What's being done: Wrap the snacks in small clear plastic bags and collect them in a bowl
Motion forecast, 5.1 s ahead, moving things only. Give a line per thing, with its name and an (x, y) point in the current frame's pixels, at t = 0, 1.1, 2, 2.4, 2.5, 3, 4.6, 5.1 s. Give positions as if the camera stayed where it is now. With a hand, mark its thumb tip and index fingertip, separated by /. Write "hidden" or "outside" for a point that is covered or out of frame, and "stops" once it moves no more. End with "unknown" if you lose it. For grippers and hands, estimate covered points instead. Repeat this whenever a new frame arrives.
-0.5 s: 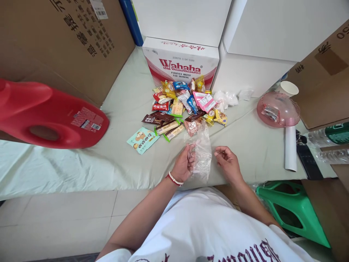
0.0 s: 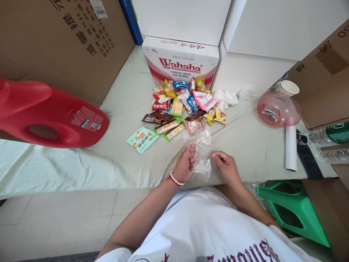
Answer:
left hand: (189, 142)/(198, 145) (193, 143)/(199, 149) (189, 142)/(195, 146) (187, 142)/(194, 145) (185, 141)/(193, 144) (190, 145)/(196, 144) (180, 150)/(187, 147) (182, 155)/(185, 147)
right hand: (212, 154)/(209, 157) (203, 151)/(204, 150) (212, 159)/(213, 165) (209, 164)/(208, 168) (211, 163)/(211, 168) (204, 156)/(204, 156) (226, 140)/(227, 137) (224, 127)/(226, 125)

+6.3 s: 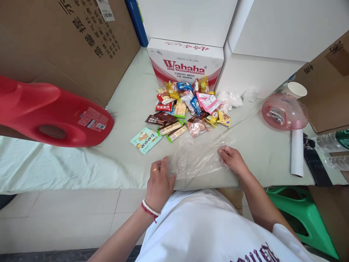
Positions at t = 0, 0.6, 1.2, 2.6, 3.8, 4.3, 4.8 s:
clear plastic bag: (197, 159) (207, 156) (205, 160) (205, 164) stops
green-edged wafer packet: (170, 128) (170, 128) (170, 128) (170, 128) (167, 127) (199, 154) (200, 159)
left hand: (172, 173)/(170, 160) (190, 163)/(192, 149) (183, 165)/(183, 153) (184, 171)/(184, 156) (184, 171)/(184, 156) (185, 172)/(181, 154) (178, 170)/(180, 157)
right hand: (218, 150)/(219, 153) (229, 157)/(229, 149) (232, 183)/(225, 178) (197, 115)/(201, 116) (174, 132)/(173, 122) (205, 162)/(205, 152) (204, 168)/(203, 152)

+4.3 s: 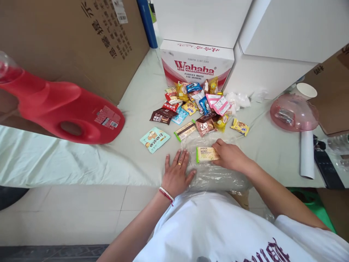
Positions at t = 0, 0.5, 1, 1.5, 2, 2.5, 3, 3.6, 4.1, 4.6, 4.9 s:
clear plastic bag: (214, 166) (214, 166) (209, 164) (208, 153) (204, 150) (206, 155) (205, 159) (212, 158) (219, 157) (220, 159) (216, 159)
green-edged wafer packet: (208, 154) (208, 158) (211, 159) (211, 159) (212, 157) (208, 157) (208, 159) (209, 157) (213, 156) stops
left hand: (194, 171)/(189, 153) (187, 169)/(190, 156) (184, 185)/(185, 184) (163, 144)/(161, 144) (204, 158)/(210, 152) (204, 159)/(207, 159) (178, 137)/(180, 137) (202, 159)/(205, 160) (211, 167)/(215, 161) (210, 171)/(214, 160) (209, 170)/(214, 161)
right hand: (214, 162)/(214, 152) (213, 168)/(212, 152) (236, 187)/(229, 186) (234, 141)/(232, 140) (209, 137)/(210, 129) (213, 161)/(210, 164) (213, 167)/(211, 170) (212, 168)/(204, 164) (241, 163)/(236, 151) (250, 160)/(242, 156) (229, 158)/(231, 158)

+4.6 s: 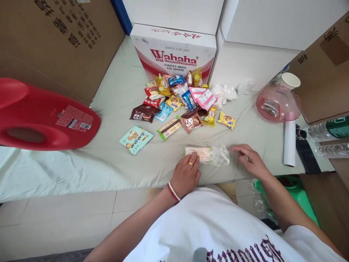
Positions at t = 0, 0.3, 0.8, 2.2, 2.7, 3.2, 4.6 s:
clear plastic bag: (207, 155) (203, 155) (192, 150) (238, 132) (258, 120) (276, 109) (275, 112)
green-edged wafer packet: (200, 154) (200, 155) (192, 150) (238, 132) (258, 120) (276, 109) (275, 112)
left hand: (197, 168)/(200, 156) (195, 166)/(201, 157) (194, 165)/(201, 158) (182, 171)/(183, 156) (168, 166)/(169, 160) (168, 167)/(169, 162) (196, 151)/(196, 155)
right hand: (236, 154)/(228, 150) (215, 153)/(217, 153) (198, 149)/(196, 151) (250, 134)/(249, 129) unknown

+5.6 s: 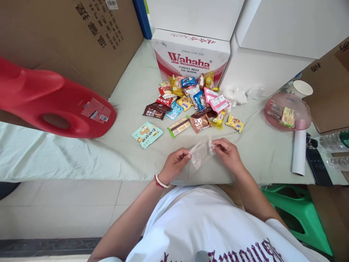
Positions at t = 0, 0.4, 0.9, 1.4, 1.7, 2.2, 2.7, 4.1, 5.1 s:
clear plastic bag: (201, 152) (208, 153) (207, 153) (206, 153) (205, 152) (208, 154) (204, 153) (205, 150) (203, 149)
left hand: (193, 155)/(190, 159) (181, 149)/(179, 153) (190, 147)/(185, 152) (189, 150)/(184, 154) (187, 148)/(183, 153) (188, 147)/(186, 154) (186, 146)/(184, 151) (191, 144)/(190, 149) (189, 147)/(190, 155)
right hand: (212, 147)/(211, 145) (233, 145)/(233, 146) (201, 154)/(197, 149) (193, 146)/(194, 149) (193, 145)/(196, 149) (192, 151)/(191, 152) (202, 148)/(200, 151) (216, 149)/(216, 153) (207, 150)/(209, 154)

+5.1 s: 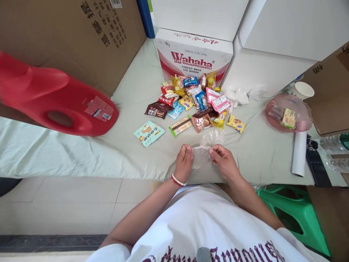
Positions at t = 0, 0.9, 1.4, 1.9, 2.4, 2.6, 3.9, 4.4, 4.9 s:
clear plastic bag: (205, 148) (210, 155) (199, 161) (199, 160) (197, 147) (200, 145) (211, 159) stops
light brown snack packet: (202, 122) (202, 122) (202, 122) (202, 122) (202, 122) (202, 122) (202, 122) (200, 120) (218, 124)
left hand: (191, 146)/(191, 154) (206, 144)/(202, 137) (178, 144)/(181, 154) unknown
right hand: (209, 149)/(211, 153) (212, 149)/(213, 150) (227, 150)/(228, 151) (214, 137)/(215, 138) (225, 129)/(226, 132) (227, 131)/(229, 133) (226, 130)/(220, 129) (203, 126)/(196, 117) (218, 120)/(211, 112)

